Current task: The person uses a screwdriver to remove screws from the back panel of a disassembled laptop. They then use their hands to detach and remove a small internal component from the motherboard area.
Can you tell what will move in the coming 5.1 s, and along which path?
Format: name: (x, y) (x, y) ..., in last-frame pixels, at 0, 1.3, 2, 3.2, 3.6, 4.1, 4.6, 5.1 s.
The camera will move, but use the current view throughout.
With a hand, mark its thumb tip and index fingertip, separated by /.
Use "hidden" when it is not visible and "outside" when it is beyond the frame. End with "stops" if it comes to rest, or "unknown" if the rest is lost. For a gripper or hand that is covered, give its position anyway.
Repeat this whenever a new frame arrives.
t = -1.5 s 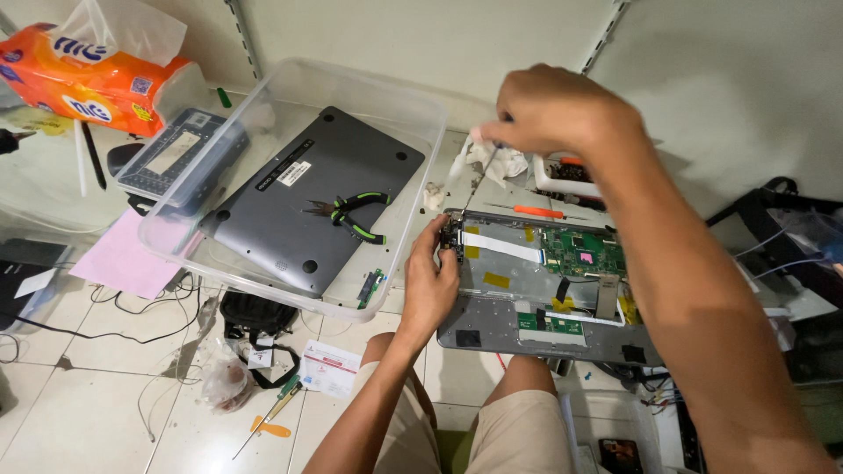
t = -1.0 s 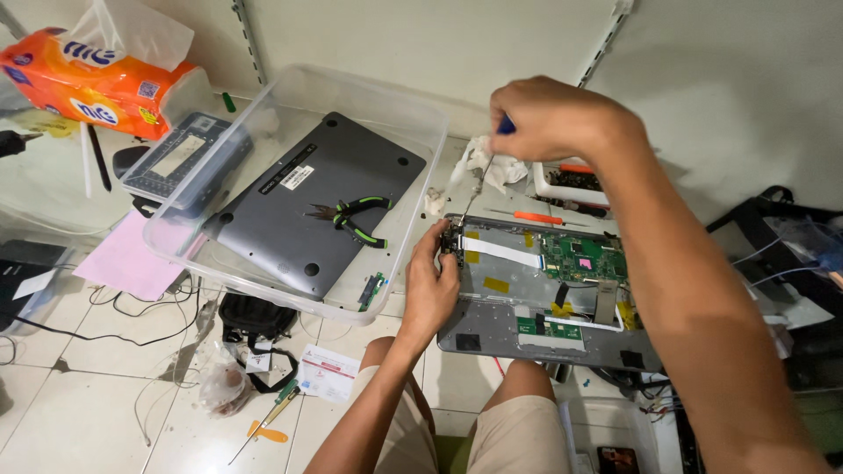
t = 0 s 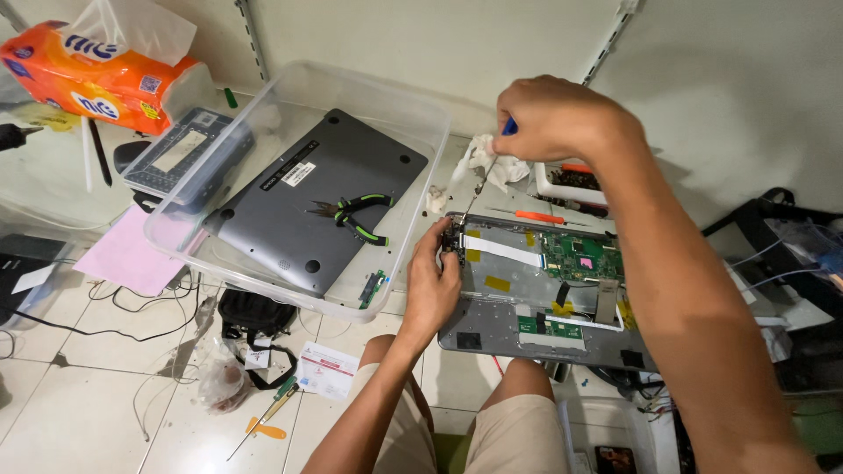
blue-handled screwdriver: (491, 163) (525, 267) (519, 264) (510, 262) (512, 264) (509, 263) (509, 263) (522, 287)
left hand: (445, 256)/(448, 219) (484, 253)/(486, 251) (477, 249)/(484, 249) (480, 254)/(482, 247) (481, 255)/(481, 246) (483, 254)/(482, 246) (480, 252)/(484, 248) (478, 250)/(483, 241)
right hand: (495, 149)/(512, 146) (551, 269)/(544, 282) (536, 276)/(538, 271) (534, 278)/(533, 270) (532, 281)/(536, 271) (533, 280)/(531, 273) (533, 280)/(528, 274) (520, 289)/(509, 280)

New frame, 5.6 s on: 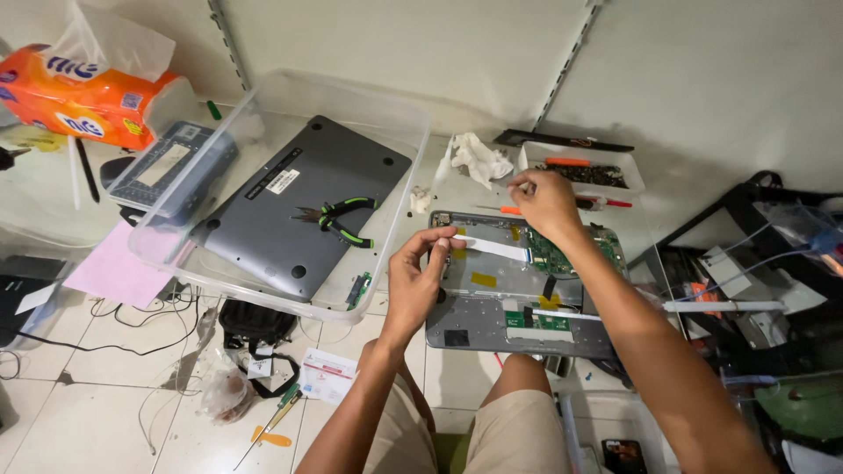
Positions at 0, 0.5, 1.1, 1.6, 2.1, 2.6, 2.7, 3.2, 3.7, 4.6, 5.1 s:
blue-handled screwdriver: (514, 188) (490, 178) (516, 229) (514, 252) (512, 270) (521, 268) (522, 269) (533, 278) (543, 258) (520, 230) (517, 226)
left hand: (445, 240)/(457, 229) (439, 240)/(445, 224) (482, 265)/(480, 252) (450, 242)/(453, 243) (443, 239)/(446, 237) (446, 237)/(447, 238) (446, 239)/(447, 241) (449, 243)/(450, 244) (440, 233)/(445, 236) (468, 268)/(473, 231) (464, 267)/(471, 229)
right hand: (512, 192)/(511, 189) (497, 191)/(497, 188) (485, 254)/(482, 264) (519, 259)/(504, 265) (528, 285)/(518, 283) (541, 282)/(533, 278) (546, 282)/(537, 275) (572, 308)/(553, 269) (596, 274)/(583, 261) (559, 233)/(553, 227) (555, 231)/(548, 224)

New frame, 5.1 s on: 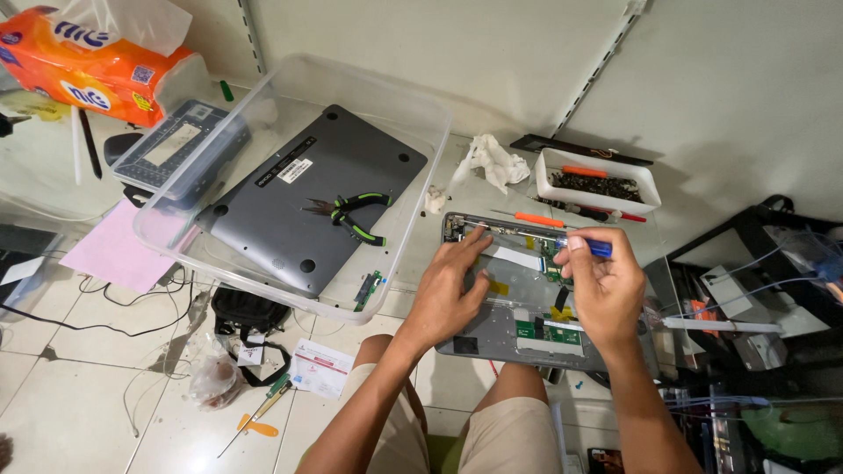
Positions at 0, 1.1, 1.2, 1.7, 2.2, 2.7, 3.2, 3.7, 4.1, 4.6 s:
blue-handled screwdriver: (540, 236) (498, 166) (494, 168) (488, 169) (484, 164) stops
left hand: (482, 273)/(491, 235) (464, 268)/(480, 240) (446, 261)/(457, 225) (445, 259)/(443, 222) (447, 259)/(443, 221) (449, 259)/(444, 221) (449, 259)/(445, 221) (446, 261)/(445, 222) stops
right hand: (580, 244)/(572, 237) (508, 140)/(521, 136) (496, 131)/(528, 138) (474, 130)/(544, 148) (475, 151)/(508, 125) (496, 148)/(507, 138) (477, 130)/(533, 140) (479, 158)/(495, 136) (506, 151)/(506, 140) (465, 136)/(528, 141)

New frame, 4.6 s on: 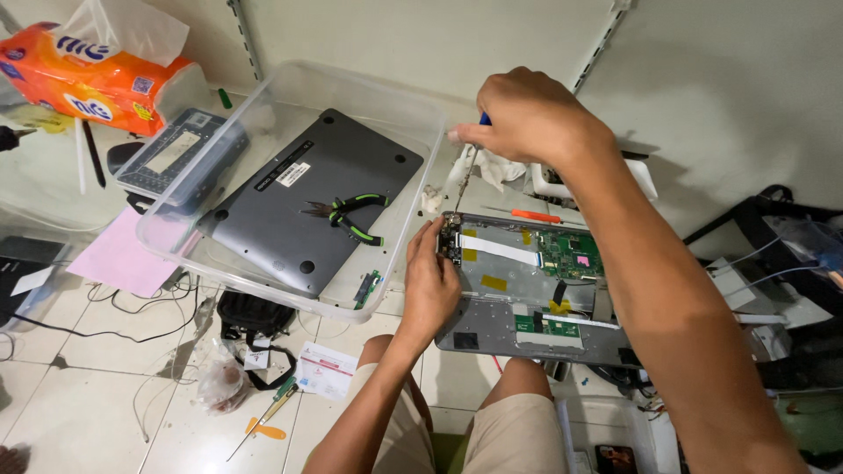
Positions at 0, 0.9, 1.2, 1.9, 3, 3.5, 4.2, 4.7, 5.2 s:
blue-handled screwdriver: (472, 163) (470, 170) (478, 181) (567, 357) (545, 358) (534, 348) (532, 349) (535, 357) (534, 357)
open laptop chassis with green motherboard: (544, 291) (544, 291) (546, 294) (571, 302) stops
left hand: (438, 262)/(441, 219) (437, 262)/(442, 220) (440, 266)/(441, 222) (502, 296)/(512, 282) (538, 357)/(536, 325) (540, 351)/(525, 328) (539, 351)/(521, 342) (538, 358)/(528, 333) (538, 360)/(527, 330)
right hand: (454, 135)/(516, 137) (471, 141)/(512, 144) (485, 156)/(508, 157) (611, 361)/(585, 370) (553, 397)/(558, 393) (545, 396)/(544, 384) (554, 401)/(538, 389) (537, 404)/(550, 391) (549, 414)/(553, 390)

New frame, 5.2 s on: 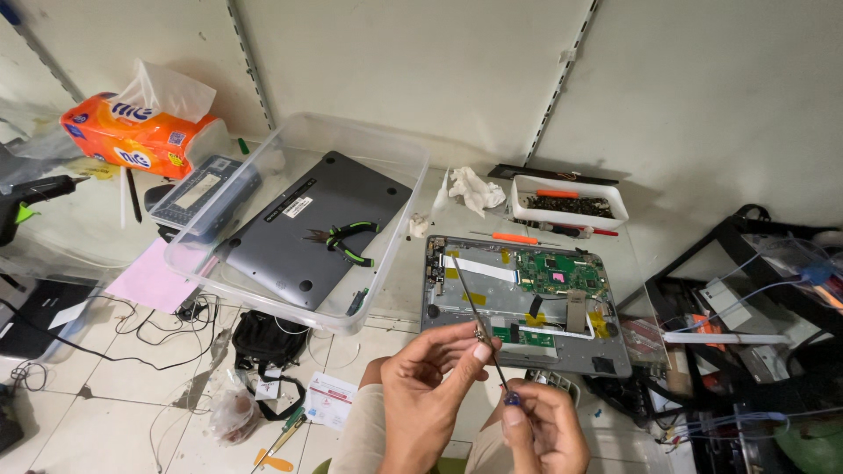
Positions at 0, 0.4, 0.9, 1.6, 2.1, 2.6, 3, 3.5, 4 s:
blue-handled screwdriver: (491, 353) (492, 354) (481, 356) (482, 348) (644, 302) (686, 320) (776, 354) (689, 308) (662, 310)
open laptop chassis with green motherboard: (522, 305) (522, 305) (522, 305) (522, 305) (524, 304) (540, 339) (577, 366) (544, 322) (528, 304)
left hand: (485, 349)/(480, 326) (492, 351)/(476, 336) (476, 355)/(469, 340) (477, 344)/(474, 346) (441, 321)/(422, 316) (436, 361)/(431, 361) (467, 385)/(464, 386) (465, 357)/(437, 334) (479, 364)/(420, 308)
right hand: (510, 407)/(516, 388) (518, 405)/(507, 395) (502, 411)/(504, 395) (502, 398)/(497, 382) (654, 331)/(643, 340) (678, 353)/(666, 354) (747, 388)/(735, 396) (680, 349)/(671, 354) (655, 333)/(647, 341)

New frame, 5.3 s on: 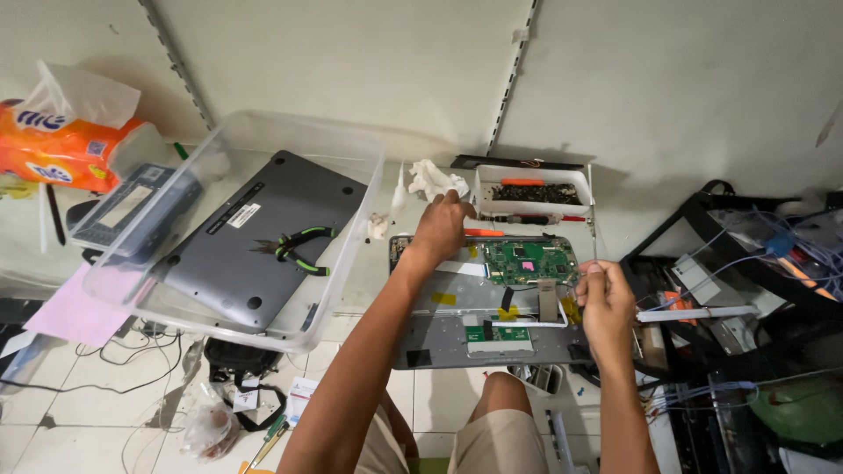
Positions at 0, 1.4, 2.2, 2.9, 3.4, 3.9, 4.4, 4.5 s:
large crumpled white tissue: (436, 180) (436, 180) (436, 180) (436, 180) (436, 180) (454, 192) (437, 180) (437, 180)
small white glue bottle: (399, 191) (399, 191) (399, 191) (399, 191) (404, 172) (428, 162) (412, 151) (413, 153)
left hand: (455, 228)/(470, 219) (472, 208)/(472, 211) (384, 243)/(385, 242) (407, 218)/(380, 194) (405, 190)/(397, 181) (445, 185)/(425, 172) (411, 172)/(402, 164) (411, 174)/(402, 165)

